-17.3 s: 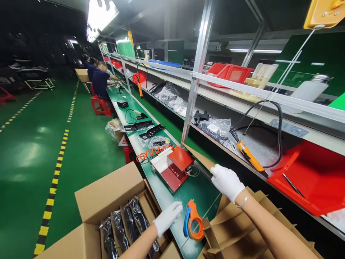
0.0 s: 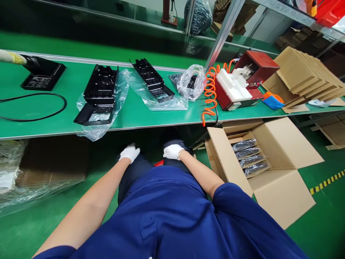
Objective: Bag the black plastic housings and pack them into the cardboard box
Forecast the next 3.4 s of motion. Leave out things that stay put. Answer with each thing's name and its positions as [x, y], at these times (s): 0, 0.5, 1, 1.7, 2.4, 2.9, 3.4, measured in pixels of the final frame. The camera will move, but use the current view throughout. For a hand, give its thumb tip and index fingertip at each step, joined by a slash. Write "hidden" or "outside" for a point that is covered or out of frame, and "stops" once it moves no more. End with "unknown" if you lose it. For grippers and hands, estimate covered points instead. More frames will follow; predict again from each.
left hand: [139, 148]/[135, 145] [157, 139]/[155, 139] [136, 149]/[133, 150] [137, 155]/[135, 153] [134, 156]/[132, 157] [130, 158]/[130, 161] [129, 158]/[130, 157]
right hand: [163, 157]/[165, 156] [153, 164]/[156, 163] [146, 177]/[151, 173] [142, 180]/[143, 177] [141, 182]/[140, 180] stops

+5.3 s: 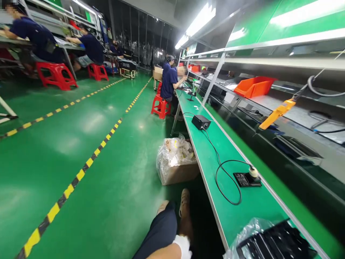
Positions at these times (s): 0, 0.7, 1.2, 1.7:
left hand: outside/[200, 258] [185, 228]/[185, 231] [160, 227]/[157, 222] [163, 222]/[162, 215]

